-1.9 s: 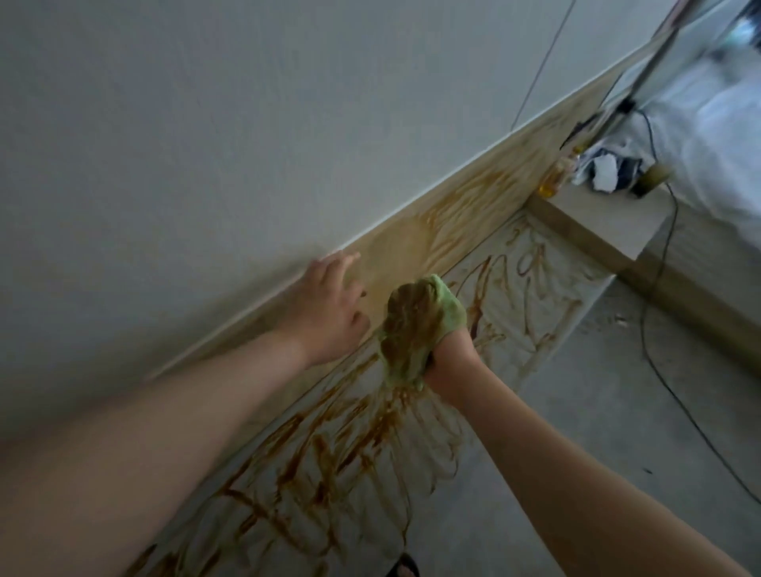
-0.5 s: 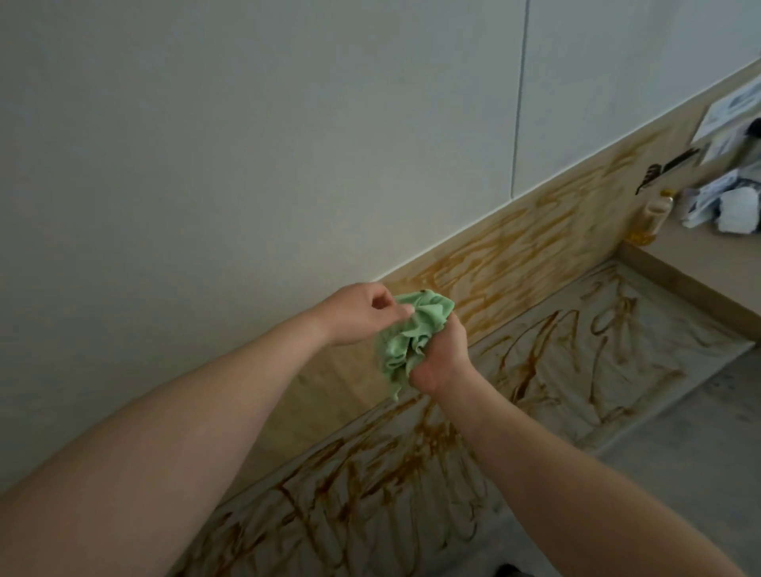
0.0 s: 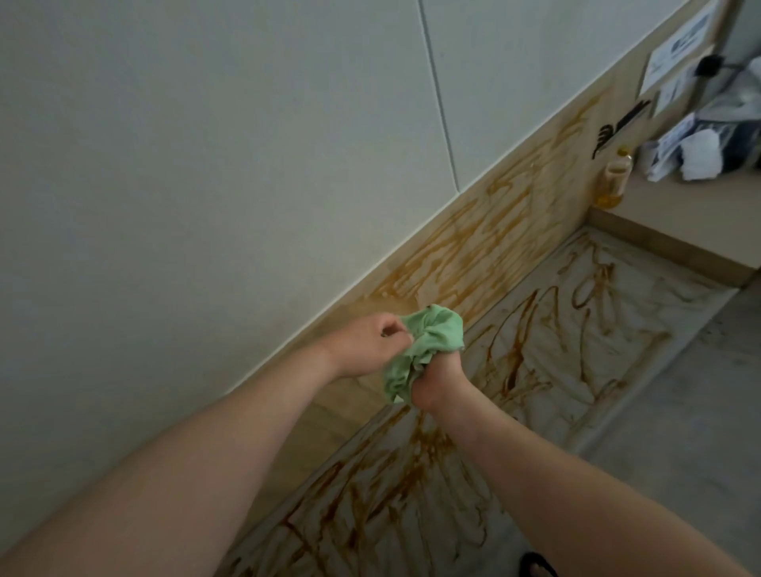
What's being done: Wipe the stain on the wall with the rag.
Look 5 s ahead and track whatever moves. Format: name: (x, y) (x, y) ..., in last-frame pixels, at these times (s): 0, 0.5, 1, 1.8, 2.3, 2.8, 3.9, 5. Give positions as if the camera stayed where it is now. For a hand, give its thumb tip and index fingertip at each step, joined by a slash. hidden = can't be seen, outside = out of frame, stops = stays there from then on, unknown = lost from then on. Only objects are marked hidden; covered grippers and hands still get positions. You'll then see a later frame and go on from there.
green rag: (424, 340) (421, 264) (429, 261) (416, 335) (429, 341) (438, 348) (459, 228) (451, 273)
left hand: (414, 335)/(413, 338) (329, 323)/(327, 313) (350, 283)/(352, 282) (396, 290)/(411, 255) (395, 290)/(411, 257) (395, 294)/(414, 261) (395, 291)/(412, 257) (395, 285)/(406, 249)
right hand: (431, 319)/(395, 328) (433, 242)/(404, 260) (426, 258)/(446, 261) (419, 326)/(414, 336) (439, 337)/(426, 335) (446, 340)/(443, 342) (447, 225)/(470, 216) (451, 267)/(454, 269)

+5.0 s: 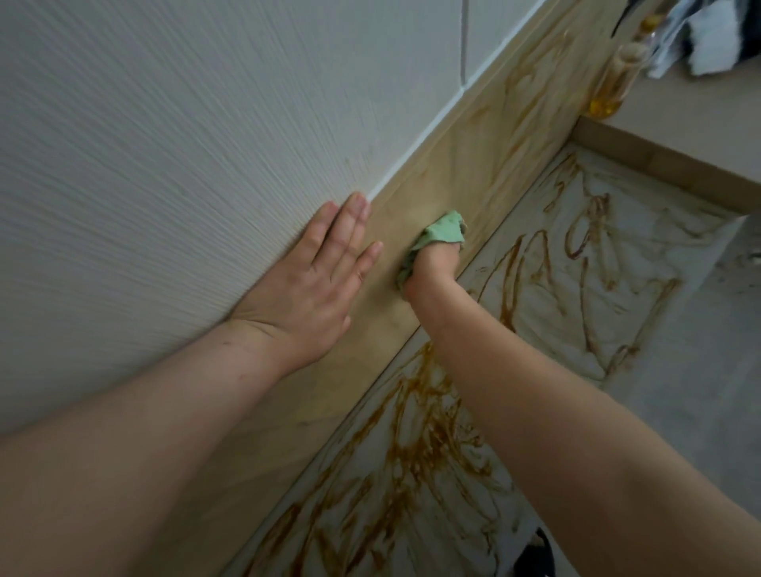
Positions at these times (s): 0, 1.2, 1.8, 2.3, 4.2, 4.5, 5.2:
green rag: (435, 238) (503, 107) (535, 106) (525, 157) hidden (535, 153) (572, 77)
left hand: (360, 292)/(376, 217) (469, 121)/(487, 37) (544, 96)/(572, 3) (543, 86)/(562, 24) unknown
right hand: (438, 229)/(437, 229) (486, 87)/(516, 87) (514, 87)/(549, 90) (525, 129)/(537, 146) unknown

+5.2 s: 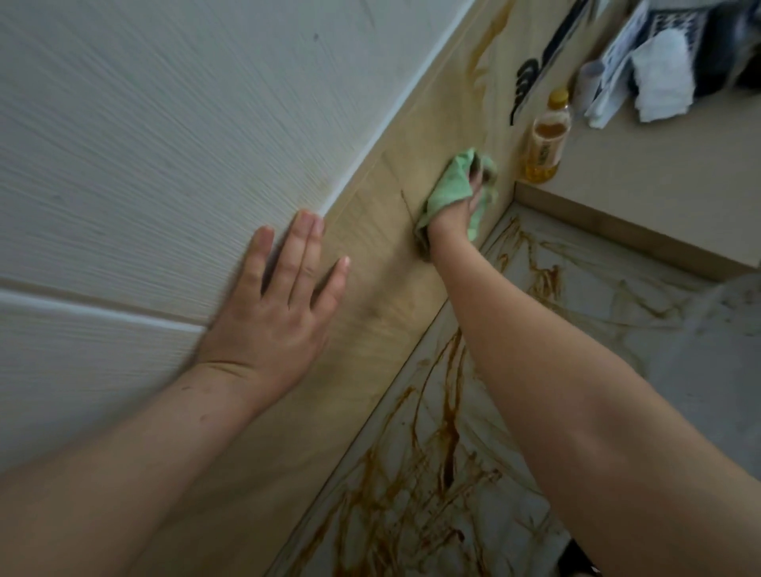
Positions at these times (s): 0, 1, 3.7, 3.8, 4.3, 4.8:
green rag: (455, 193) (407, 201) (401, 294) (393, 306) (328, 469) outside
left hand: (328, 303)/(338, 244) (329, 307)/(341, 246) (443, 164)/(438, 66) (441, 189)/(426, 146) (220, 522)/(254, 500) outside
right hand: (458, 170)/(472, 171) (392, 176)/(436, 153) (420, 255)/(387, 275) (404, 261)/(371, 282) (314, 397)/(285, 436) outside

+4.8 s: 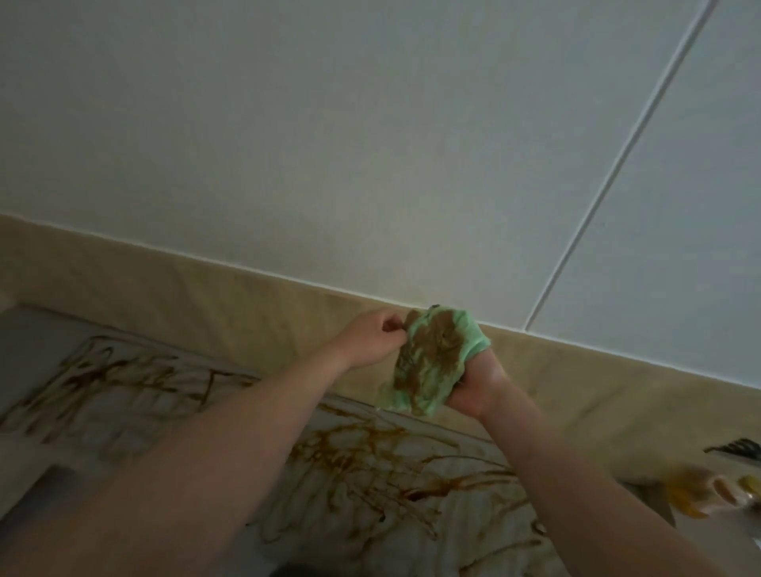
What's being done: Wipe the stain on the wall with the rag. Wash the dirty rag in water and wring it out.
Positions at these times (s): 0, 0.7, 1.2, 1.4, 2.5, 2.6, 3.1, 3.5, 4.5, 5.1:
green rag: (432, 356) (320, 459) outside outside hidden hidden hidden hidden hidden hidden
left hand: (405, 337)/(407, 340) (262, 439)/(267, 447) outside outside unknown
right hand: (436, 324)/(409, 328) (348, 419)/(298, 435) outside outside unknown

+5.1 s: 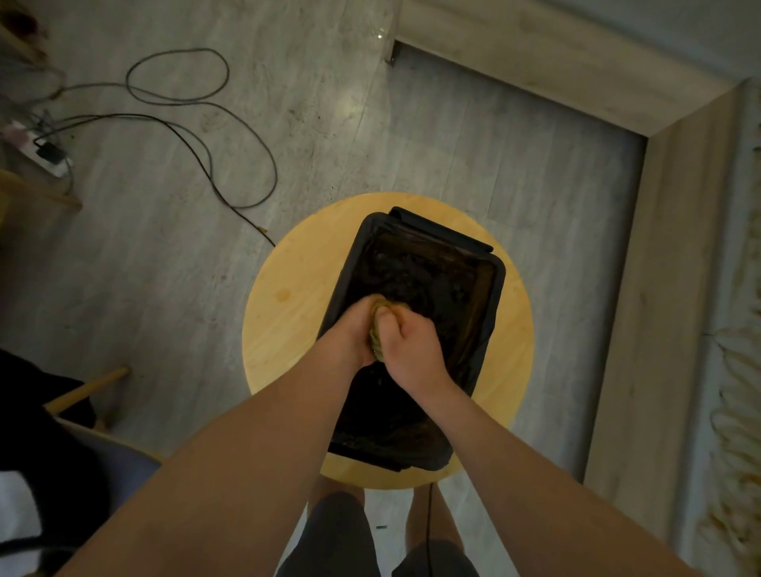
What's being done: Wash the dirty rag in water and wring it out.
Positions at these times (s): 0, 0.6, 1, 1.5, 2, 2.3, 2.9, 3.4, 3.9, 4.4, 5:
green rag: (378, 326) (385, 318) (388, 302) (389, 315) (390, 323) (399, 302) (396, 325) (412, 302) (393, 318) (398, 318) (398, 303)
left hand: (386, 312)/(393, 323) (369, 293)/(385, 311) (385, 311)/(395, 317) (374, 299)/(397, 314) (393, 317)/(409, 319) (377, 298)/(393, 311) (396, 319)/(413, 317) (409, 307)/(379, 290) (376, 280)/(398, 301) (394, 292)/(409, 314) (395, 295)/(411, 306)
right hand: (384, 311)/(386, 343) (396, 301)/(401, 311) (390, 305)/(388, 342) (398, 299)/(399, 307) (397, 301)/(402, 319) (417, 293)/(428, 296) (412, 304)/(410, 317) (450, 257)/(447, 269) (411, 304)/(423, 288) (405, 295)/(418, 304) (394, 304)/(398, 340)

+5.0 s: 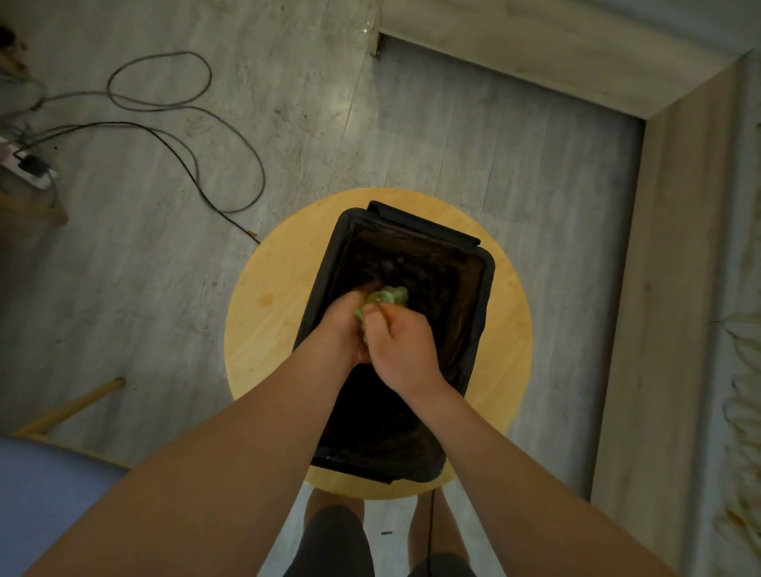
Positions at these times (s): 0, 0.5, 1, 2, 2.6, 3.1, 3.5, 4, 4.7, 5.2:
green rag: (380, 303) (381, 300) (387, 311) (405, 322) (401, 330) (406, 312) (411, 309) (422, 318) (422, 311) (412, 304)
left hand: (379, 296)/(396, 306) (361, 289)/(389, 302) (379, 311)/(396, 313) (396, 278)/(417, 303) (397, 301)/(414, 317) (410, 274)/(438, 299) (420, 304)/(441, 308) (413, 346)/(408, 336) (431, 348)/(430, 320) (420, 347)/(406, 335)
right hand: (374, 305)/(379, 344) (390, 300)/(395, 306) (383, 300)/(391, 335) (424, 281)/(415, 290) (411, 301)/(413, 281) (409, 353)/(408, 266) (423, 335)/(423, 286) (422, 308)/(429, 299) (432, 309)/(438, 293) (437, 300)/(430, 283)

